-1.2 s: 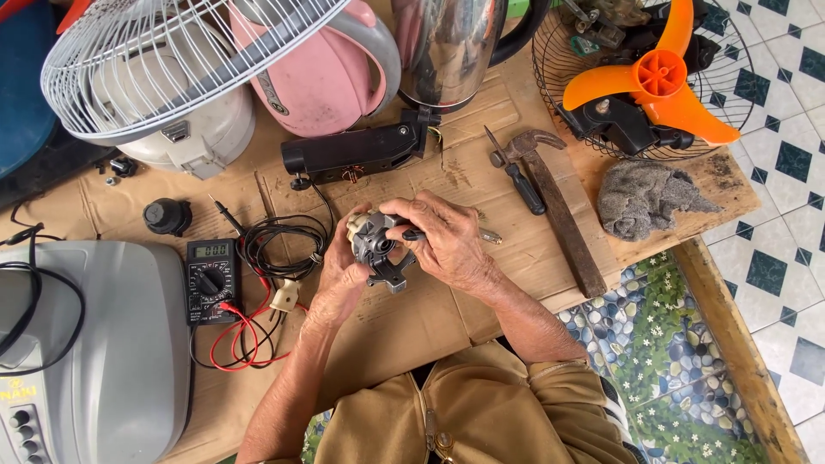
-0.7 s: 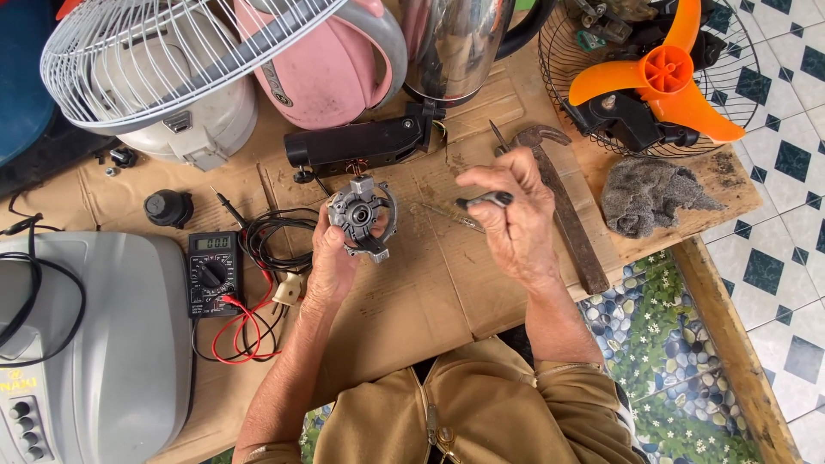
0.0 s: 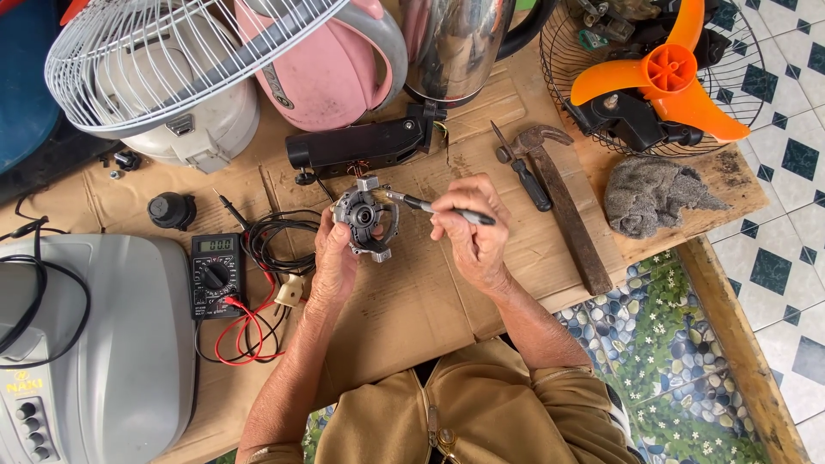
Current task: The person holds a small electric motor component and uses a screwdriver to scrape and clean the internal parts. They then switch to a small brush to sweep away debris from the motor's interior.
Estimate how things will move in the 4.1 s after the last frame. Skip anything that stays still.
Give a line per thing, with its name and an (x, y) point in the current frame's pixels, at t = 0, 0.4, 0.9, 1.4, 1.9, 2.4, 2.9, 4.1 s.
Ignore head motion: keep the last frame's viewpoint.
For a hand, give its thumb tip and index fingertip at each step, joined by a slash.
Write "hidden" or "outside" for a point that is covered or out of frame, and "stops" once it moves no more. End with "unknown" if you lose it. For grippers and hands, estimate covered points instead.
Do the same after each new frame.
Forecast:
small gray metal electric motor: (365, 217) (361, 216) (366, 219) (361, 220) (362, 219) (359, 221) (355, 220) (348, 217)
small brush with black and gray handle: (436, 209) (436, 224) (425, 229) (428, 224) (427, 238) (418, 226) (405, 242) (454, 201)
left hand: (342, 224)/(348, 205) (343, 221)/(342, 203) (348, 225)/(347, 208) (340, 225)/(342, 207) (342, 227)/(341, 203) (341, 229)/(338, 204) (336, 227)/(333, 205) (342, 226)/(325, 202)
right hand: (443, 210)/(436, 209) (441, 212)/(436, 219) (438, 220)/(427, 228) (430, 230)/(423, 229) (432, 230)/(422, 235) (423, 231)/(414, 228) (406, 241)/(402, 238) (461, 199)/(450, 197)

